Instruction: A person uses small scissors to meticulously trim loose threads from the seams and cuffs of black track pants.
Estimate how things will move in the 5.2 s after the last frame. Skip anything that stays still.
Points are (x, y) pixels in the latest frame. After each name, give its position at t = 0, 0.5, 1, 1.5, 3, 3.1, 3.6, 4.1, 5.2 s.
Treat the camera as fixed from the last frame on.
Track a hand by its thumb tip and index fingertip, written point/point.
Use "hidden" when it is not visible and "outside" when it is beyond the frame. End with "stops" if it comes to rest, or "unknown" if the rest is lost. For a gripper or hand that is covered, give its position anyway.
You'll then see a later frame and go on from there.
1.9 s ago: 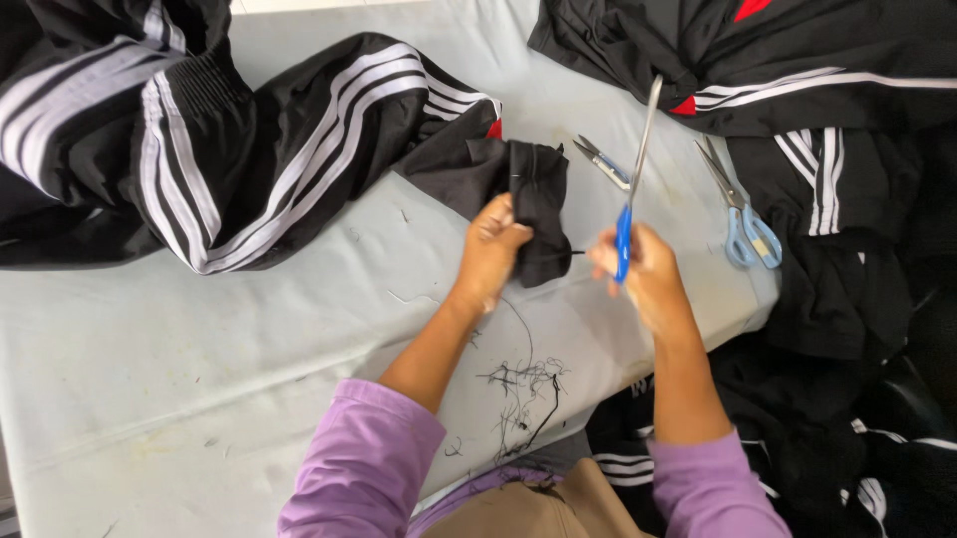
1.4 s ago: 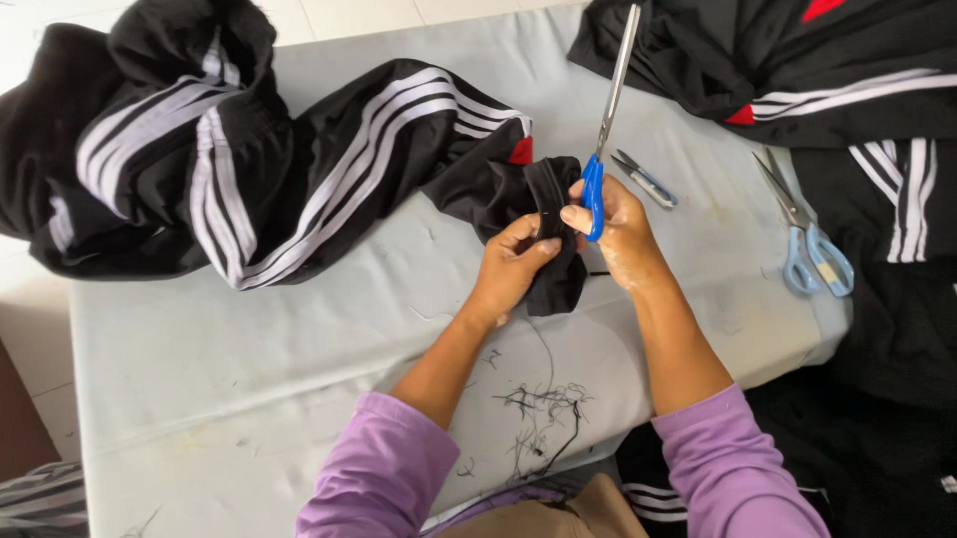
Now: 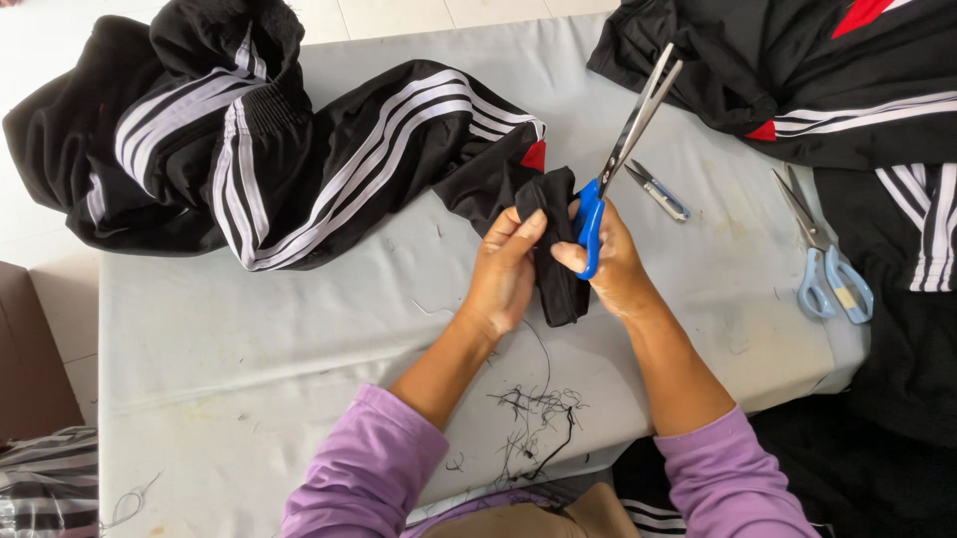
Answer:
large scissors with dark blue handles: (609, 173) (606, 175) (585, 170) (563, 250) (607, 285) (603, 280) (613, 272) (600, 264) (597, 266)
left hand: (540, 212)/(535, 218) (488, 190)/(497, 174) (465, 188)/(427, 153) (494, 208)/(495, 207) (515, 213)/(529, 206) (517, 219)/(530, 212) (526, 221)/(540, 212) (524, 229)/(536, 217) (522, 217)/(531, 204)
right hand: (556, 245)/(572, 215) (564, 266)/(570, 231) (544, 229)/(554, 216) (564, 306)/(565, 291) (607, 330)/(633, 307) (600, 327)/(630, 305) (626, 320)/(637, 302) (618, 317)/(626, 304) (611, 315)/(620, 308)

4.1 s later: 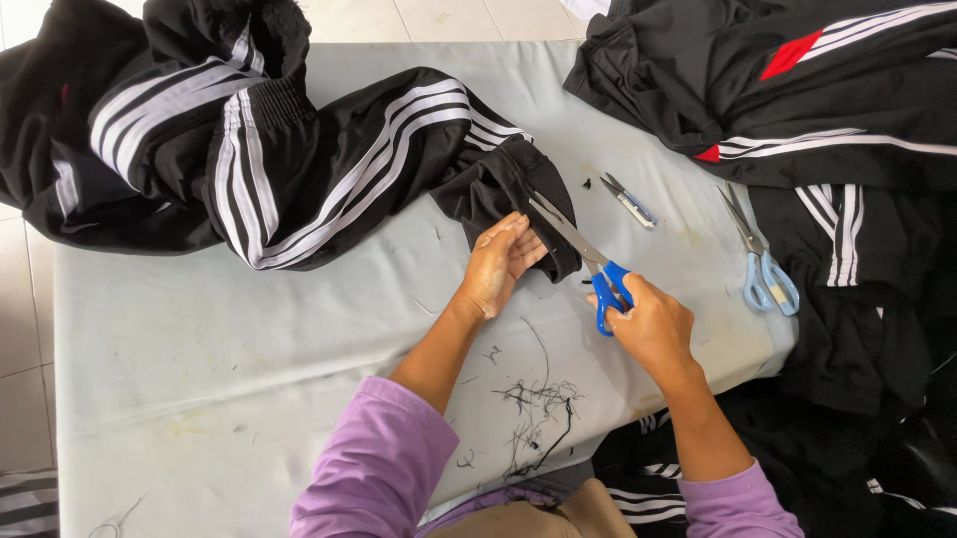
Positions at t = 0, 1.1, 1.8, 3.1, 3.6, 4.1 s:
black track pants with white stripes: (321, 166) (321, 164) (322, 164) (324, 159) (344, 156) (340, 155)
large scissors with dark blue handles: (594, 260) (594, 262) (594, 257) (659, 165) (619, 158) (615, 160)
left hand: (521, 228)/(532, 218) (521, 216)/(528, 205) (524, 212)/(531, 206) (521, 232)/(519, 223) (565, 294)/(557, 296) (514, 200)/(540, 212)
right hand: (611, 308)/(619, 296) (607, 306)/(616, 300) (590, 296)/(617, 286) (630, 249)/(625, 259) (586, 213)/(589, 207) (592, 196)/(592, 204)

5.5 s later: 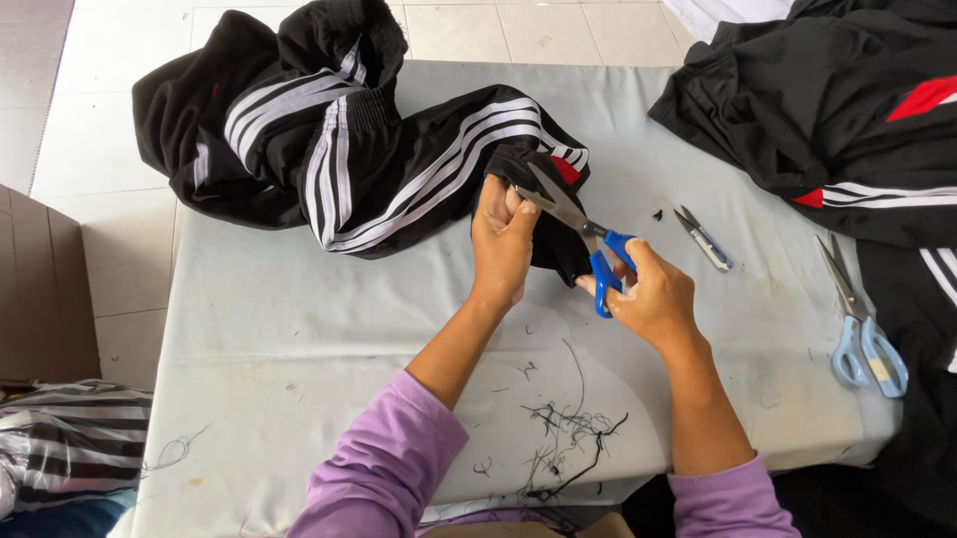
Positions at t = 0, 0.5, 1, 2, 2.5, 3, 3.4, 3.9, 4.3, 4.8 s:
black track pants with white stripes: (392, 164) (396, 164) (397, 165) (399, 167) (399, 171) (396, 182) (385, 189) (385, 169) (384, 165) (394, 162)
large scissors with dark blue handles: (589, 232) (591, 232) (599, 236) (681, 202) (686, 231) (667, 231) stops
clump of black thread scraps: (570, 444) (570, 444) (570, 444) (570, 444) (570, 444) (570, 444) (543, 467) (556, 453) stops
left hand: (532, 207)/(513, 169) (548, 215)/(515, 161) (546, 220)/(519, 167) (471, 212)/(477, 256) (479, 216)/(479, 267) (471, 191)/(521, 198) (486, 195)/(526, 201) (476, 182)/(514, 188) (476, 184)/(503, 188) (497, 193)/(508, 183)
right hand: (581, 282)/(615, 260) (585, 281)/(619, 262) (595, 282)/(625, 275) (659, 249)/(671, 246) (699, 274)/(716, 253) (646, 301)/(657, 268) (533, 470)/(506, 439) (569, 265)/(574, 252) (519, 300)/(515, 275) (554, 275)/(567, 271)

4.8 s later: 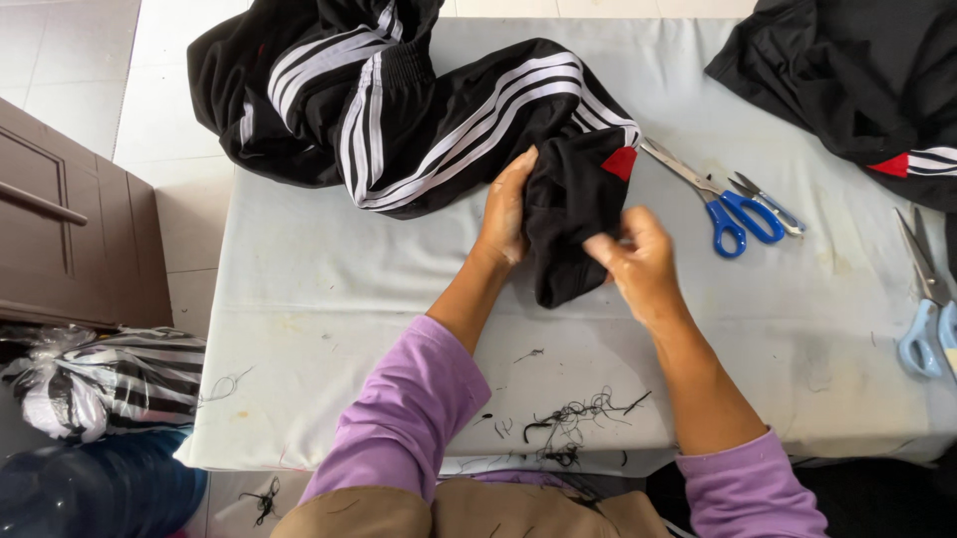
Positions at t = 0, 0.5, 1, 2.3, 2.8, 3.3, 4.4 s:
black track pants with white stripes: (431, 120) (433, 115) (440, 126) (461, 123) (516, 123) (504, 118) (533, 106)
left hand: (535, 153)/(547, 142) (490, 149)/(500, 93) (636, 237)/(627, 172) (267, 17)/(253, 27) (460, 143)/(483, 107) (529, 193)/(535, 157) (409, 33)/(390, 12)
right hand: (590, 240)/(605, 236) (683, 232)/(671, 203) (634, 241)/(643, 212) (654, 195)/(672, 181) (775, 182)/(741, 177) (730, 195)/(742, 182) (748, 204)/(759, 182)

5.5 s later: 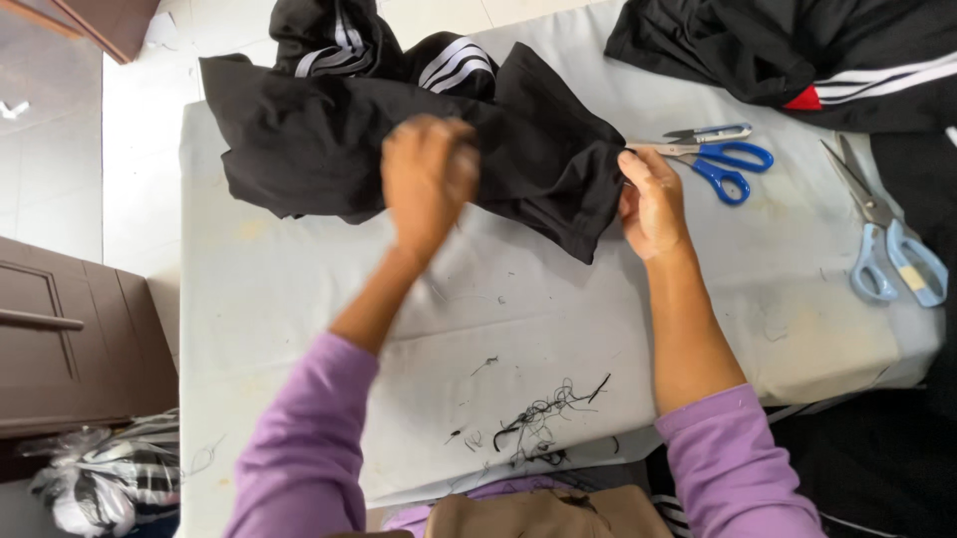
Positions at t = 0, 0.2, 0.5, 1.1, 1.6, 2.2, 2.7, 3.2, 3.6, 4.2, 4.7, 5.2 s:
black track pants with white stripes: (411, 134) (395, 137) (391, 146) (392, 142) (390, 151) (389, 151) (391, 153) (386, 154) (394, 158) (383, 158) (382, 161) (389, 166)
left hand: (470, 151)/(468, 131) (596, 246)/(557, 199) (538, 254)/(520, 228) (500, 232)/(507, 227) (493, 229)/(504, 223) (402, 207)/(424, 191) (455, 220)/(473, 212) (401, 211)/(421, 199) (445, 222)/(465, 208) (381, 203)/(427, 187) (384, 204)/(427, 188) (404, 207)/(452, 202)
right hand: (623, 160)/(619, 158) (585, 163)/(578, 167) (534, 222)/(542, 192) (576, 186)/(570, 190) (605, 185)/(585, 192) (537, 257)/(533, 244) (621, 182)/(592, 165) (556, 240)/(538, 207) (575, 215)/(542, 201) (572, 195)/(570, 190) (561, 231)/(553, 229) (517, 254)/(508, 250)

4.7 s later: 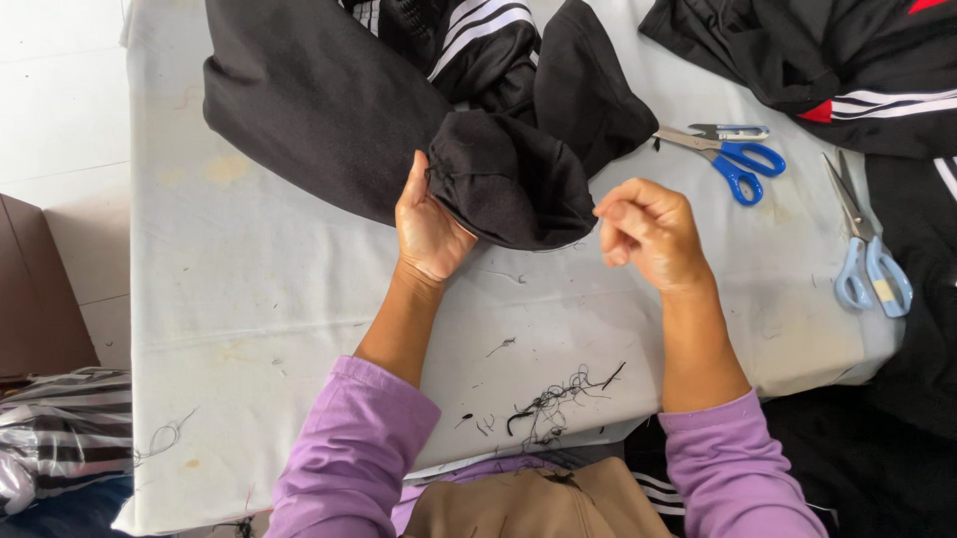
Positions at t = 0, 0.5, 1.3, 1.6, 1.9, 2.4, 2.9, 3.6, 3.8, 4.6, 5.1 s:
black track pants with white stripes: (423, 102) (430, 108) (414, 117) (404, 129) (409, 132) (429, 112) (411, 113) (417, 112) (416, 114) (422, 106) (414, 112)
small thread snips: (728, 131) (728, 131) (728, 131) (728, 131) (728, 131) (728, 131) (728, 131) (728, 131) (728, 131) (717, 130) (775, 90)
left hand: (417, 153)/(468, 141) (441, 159)/(492, 162) (456, 163)/(497, 171) (437, 156)/(479, 152) (298, 64)/(332, 37) (553, 171)/(604, 173) (569, 199)/(576, 187) (597, 202)/(601, 192) (580, 202)/(586, 200) (588, 193)/(592, 201) (583, 203)/(590, 182)
right hand: (611, 208)/(600, 205) (578, 228)/(563, 223) (862, 469)/(873, 518) (619, 495)/(578, 444) (640, 395)/(614, 358) (621, 280)/(615, 266) (600, 224)/(612, 206) (604, 212)/(609, 201) (619, 218)/(619, 214) (737, 124)/(726, 106) (790, 104)/(793, 101)

